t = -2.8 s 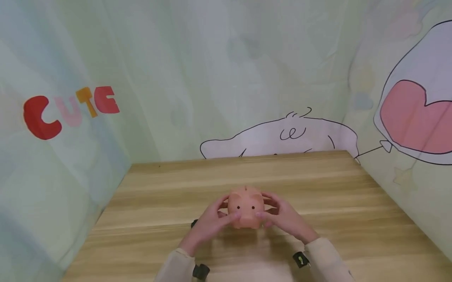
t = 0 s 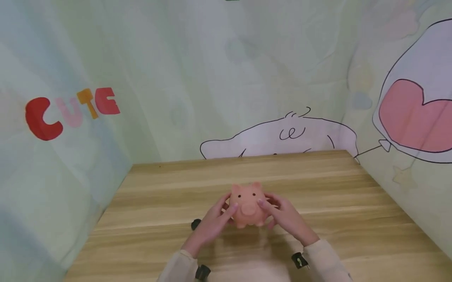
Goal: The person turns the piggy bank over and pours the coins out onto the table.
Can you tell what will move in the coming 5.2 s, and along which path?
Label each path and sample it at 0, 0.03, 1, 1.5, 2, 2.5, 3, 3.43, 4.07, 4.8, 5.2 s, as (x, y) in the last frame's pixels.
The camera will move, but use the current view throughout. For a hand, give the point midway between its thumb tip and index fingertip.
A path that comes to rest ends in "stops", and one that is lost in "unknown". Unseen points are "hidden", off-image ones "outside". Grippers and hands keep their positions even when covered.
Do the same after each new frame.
pink piggy bank: (248, 205) (248, 206) (246, 203) (249, 204) (248, 216) (249, 209) (249, 209) (248, 206) (248, 205) (249, 219) (248, 214)
left hand: (228, 196) (228, 196) (228, 201) (228, 200) (226, 208) (229, 203) (230, 205) (229, 206) (227, 201) (227, 212) (229, 206)
right hand: (250, 196) (250, 197) (249, 200) (252, 199) (252, 206) (251, 202) (252, 204) (251, 205) (252, 201) (254, 209) (252, 205)

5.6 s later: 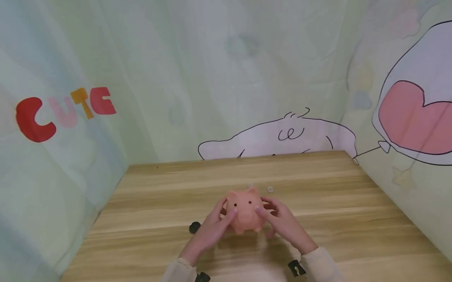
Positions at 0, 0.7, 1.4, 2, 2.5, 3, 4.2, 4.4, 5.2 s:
pink piggy bank: (244, 211) (245, 206) (246, 206) (247, 208) (249, 221) (248, 219) (246, 210) (246, 210) (248, 218)
left hand: (225, 200) (227, 203) (227, 206) (227, 205) (227, 214) (228, 212) (228, 209) (228, 209) (224, 212)
right hand: (248, 201) (248, 204) (249, 206) (250, 205) (254, 211) stops

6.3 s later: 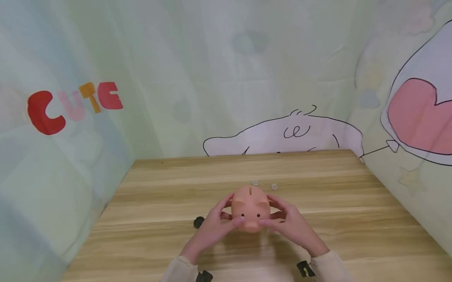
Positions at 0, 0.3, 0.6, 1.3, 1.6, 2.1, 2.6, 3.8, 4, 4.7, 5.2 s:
pink piggy bank: (251, 208) (251, 209) (250, 210) (251, 207) (251, 210) (252, 221) (251, 213) (252, 212) (253, 214) (252, 222) (250, 210)
left hand: (233, 201) (234, 205) (231, 207) (233, 206) (231, 206) (229, 215) (232, 204) (232, 206) (231, 210) (230, 215) (232, 206)
right hand: (254, 205) (254, 207) (252, 209) (254, 206) (255, 208) (255, 214) (253, 207) (256, 205) (257, 208) (257, 212) (254, 207)

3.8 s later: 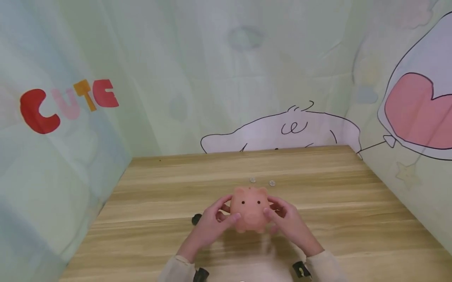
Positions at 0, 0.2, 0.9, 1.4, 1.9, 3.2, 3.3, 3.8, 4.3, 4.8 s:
pink piggy bank: (250, 209) (251, 211) (250, 219) (248, 207) (249, 202) (252, 221) (252, 221) (252, 209) (250, 207) (249, 206)
left hand: (229, 203) (229, 208) (228, 212) (229, 204) (232, 201) (231, 212) (231, 212) (233, 205) stops

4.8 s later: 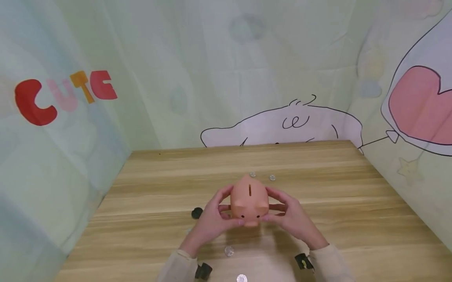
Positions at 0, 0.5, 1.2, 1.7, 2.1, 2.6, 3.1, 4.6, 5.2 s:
pink piggy bank: (249, 201) (250, 199) (252, 198) (250, 212) (250, 212) (249, 201) (248, 201) (252, 218) (249, 204)

